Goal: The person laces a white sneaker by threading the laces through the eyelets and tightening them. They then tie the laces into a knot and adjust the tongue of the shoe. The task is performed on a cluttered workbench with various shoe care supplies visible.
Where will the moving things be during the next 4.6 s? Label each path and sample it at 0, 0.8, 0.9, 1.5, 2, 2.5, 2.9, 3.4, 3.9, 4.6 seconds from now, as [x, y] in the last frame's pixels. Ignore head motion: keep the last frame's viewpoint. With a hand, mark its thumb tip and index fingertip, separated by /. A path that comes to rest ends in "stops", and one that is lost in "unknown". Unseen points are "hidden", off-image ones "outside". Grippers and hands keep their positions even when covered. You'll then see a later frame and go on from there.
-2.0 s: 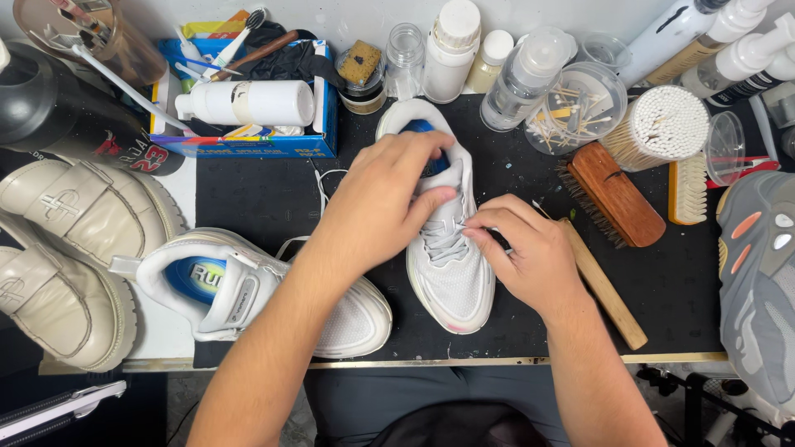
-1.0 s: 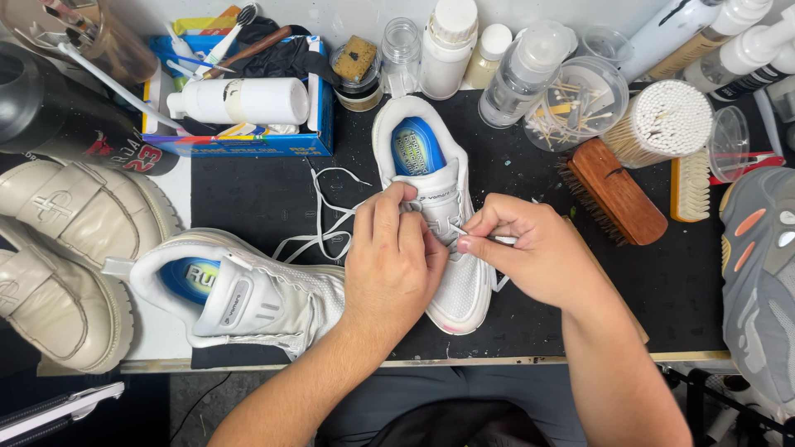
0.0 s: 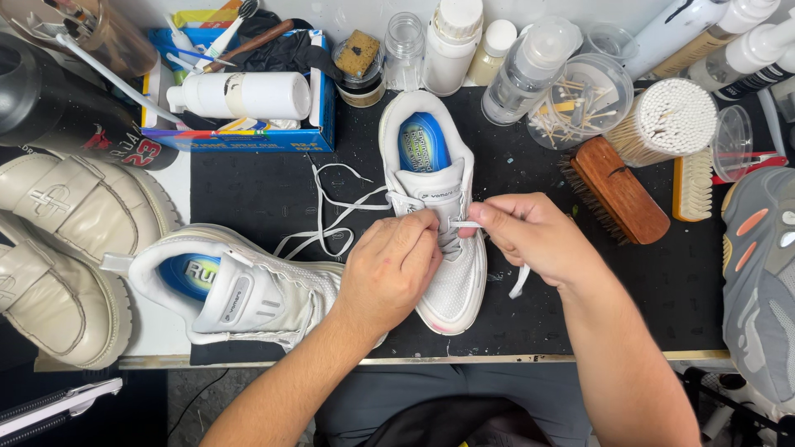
left hand: [436, 246]/[432, 234] [433, 244]/[431, 227] [431, 240]/[429, 227] [429, 242]/[424, 238] [427, 238]/[419, 233] [435, 232]/[419, 216] [428, 236]/[410, 227] [432, 236]/[427, 213] [431, 234]/[431, 215] [420, 227]/[417, 206]
right hand: [474, 214]/[465, 229] [472, 234]/[470, 234] [468, 234]/[473, 222] [459, 231]/[466, 214] [466, 231]/[466, 228] [473, 222]/[463, 241] [466, 230]/[465, 219] [481, 227]/[484, 221] [485, 232]/[483, 219] [462, 235]/[468, 229]

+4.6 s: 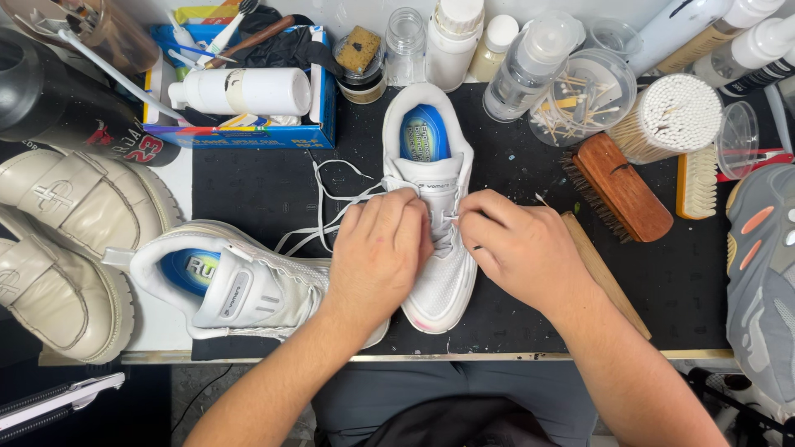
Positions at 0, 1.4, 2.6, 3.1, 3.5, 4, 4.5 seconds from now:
left hand: [422, 226]/[419, 205] [415, 228]/[414, 220] [412, 236]/[421, 188] [413, 214]/[416, 172] [415, 201]/[415, 179] [423, 202]/[419, 168] [398, 225]/[429, 187]
right hand: [465, 235]/[470, 229] [462, 239]/[450, 231] [476, 219]/[477, 216] [515, 183]/[507, 173] [607, 158]/[611, 157] [640, 211]/[562, 194] [482, 228]/[495, 210]

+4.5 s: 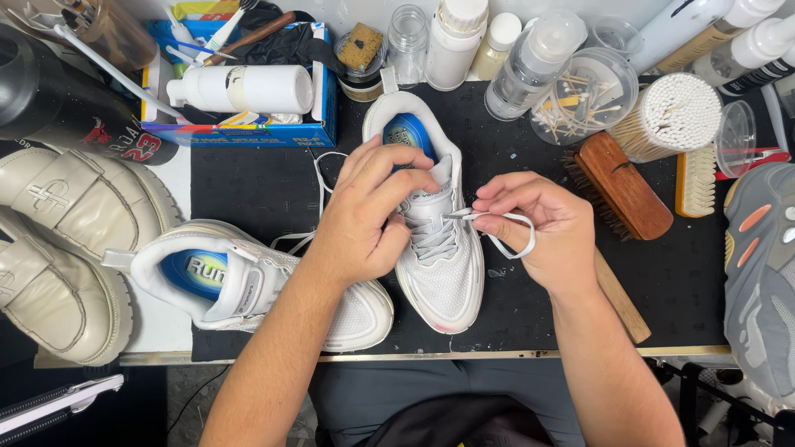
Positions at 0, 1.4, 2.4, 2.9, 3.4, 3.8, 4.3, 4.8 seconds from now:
white sneaker with pink toe mark: [431, 214] [431, 215] [423, 211] [418, 212] [413, 215] [417, 218] stops
left hand: [398, 223]/[429, 184] [437, 215]/[439, 198] [304, 158]/[309, 155] [35, 144]/[46, 150] [54, 105]/[47, 113] [426, 227]/[410, 166] [414, 185]/[424, 174] [418, 240]/[371, 149]
right hand: [481, 225]/[494, 207] [466, 210]/[477, 203] [486, 199]/[449, 177] [457, 212]/[437, 197] [440, 221]/[435, 192] [417, 255]/[444, 161] [417, 259]/[448, 143] [420, 261]/[451, 149]

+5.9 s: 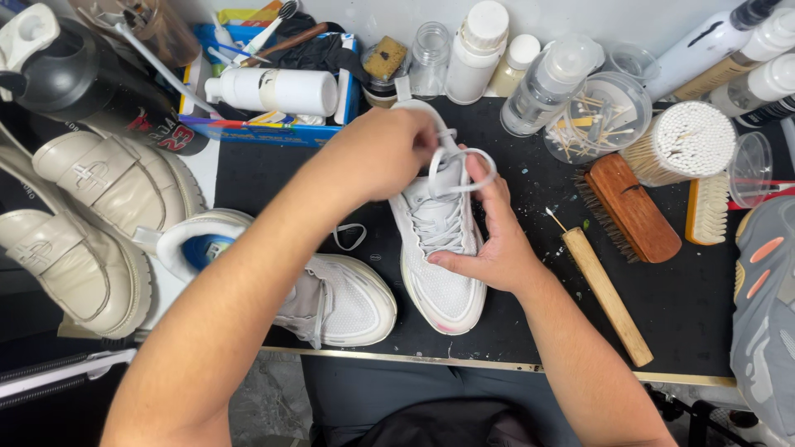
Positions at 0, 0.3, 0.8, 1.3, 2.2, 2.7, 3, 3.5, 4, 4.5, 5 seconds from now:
white sneaker with pink toe mark: [437, 219] [437, 223] [442, 221] [433, 218] [431, 213] [429, 205] [423, 218] [318, 220] [303, 235] stops
white sneaker with blue insole: [291, 294] [291, 294] [291, 294] [291, 294] [291, 294] [126, 372] [201, 350] outside [418, 348] [476, 257] [506, 218]
left hand: [431, 149]/[431, 147] [410, 161]/[423, 158] [445, 145]/[440, 136] [389, 172]/[402, 175] [224, 289]/[189, 264] [131, 355]/[108, 356] [233, 340]/[195, 341] outside/[151, 429] [439, 395]/[389, 374] [457, 248]/[433, 212] [405, 339]/[402, 331]
right hand: [433, 261]/[472, 157] [434, 258]/[472, 163] [462, 224]/[479, 156] [457, 219]/[467, 158] [450, 225]/[454, 167] [461, 207]/[456, 153] [458, 214]/[443, 160] [350, 198]/[318, 170] [467, 190]/[434, 166] [563, 241]/[514, 159] [518, 212]/[541, 186]

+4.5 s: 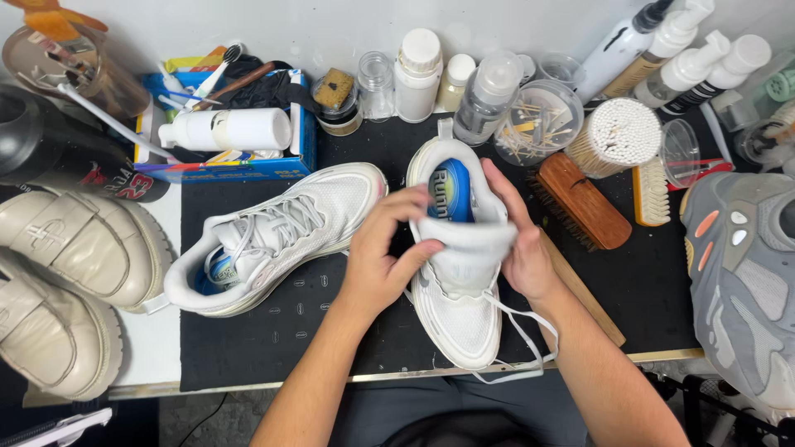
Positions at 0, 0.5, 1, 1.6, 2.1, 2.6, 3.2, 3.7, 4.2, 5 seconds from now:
white sneaker with pink toe mark: [278, 237] [278, 237] [278, 237] [313, 262] [288, 239] stops
white sneaker with blue insole: [457, 255] [479, 221] [480, 215] [479, 217] [476, 214] [482, 214] [489, 212] [489, 208] stops
left hand: [440, 248]/[416, 216] [395, 342]/[391, 335] [404, 340]/[402, 326] [442, 308]/[443, 267] [475, 294]/[469, 285] [389, 236]/[397, 247] [365, 198]/[359, 180] [438, 294]/[434, 276] [450, 309]/[457, 306] [463, 267]/[457, 263]
right hand: [537, 236]/[489, 164] [496, 213]/[515, 187] [549, 256]/[549, 213] [536, 285]/[541, 275] [542, 345]/[535, 324] [556, 296]/[565, 255] [614, 258]/[626, 238] [514, 274]/[515, 259] [495, 271]/[493, 251] [489, 268]/[483, 250]

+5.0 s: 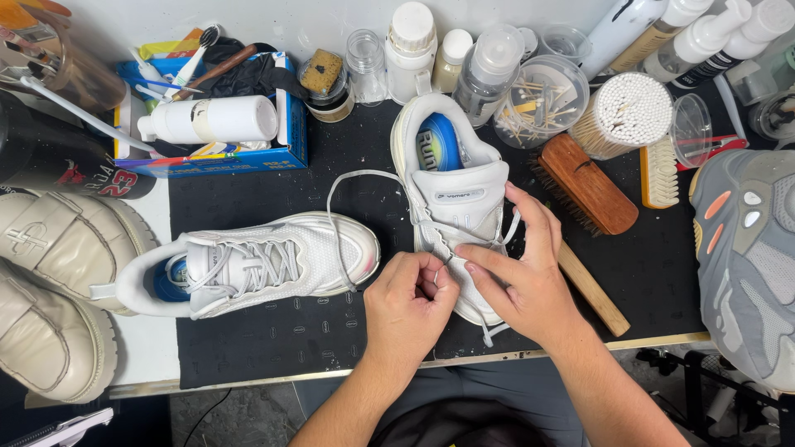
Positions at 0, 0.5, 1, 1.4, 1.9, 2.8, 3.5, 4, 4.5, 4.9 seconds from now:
white sneaker with blue insole: [453, 211] [455, 213] [453, 212] [452, 212] [452, 211] [454, 219] [480, 212] [472, 256] stops
left hand: [443, 270]/[436, 268] [451, 268]/[440, 272] [444, 262]/[448, 248] [442, 266]/[453, 243] [444, 258]/[451, 245] [455, 264]/[444, 253] [375, 285]/[376, 267] [392, 272]/[391, 259] [438, 273]/[445, 256] [463, 262]/[476, 251]
right hand: [470, 269]/[461, 251] [469, 267]/[461, 253] [469, 263]/[460, 246] [469, 264]/[468, 245] [472, 267]/[467, 244] [505, 243]/[505, 237] [531, 236]/[526, 224] [433, 276]/[422, 264] [450, 273]/[451, 258] [476, 275]/[467, 245]

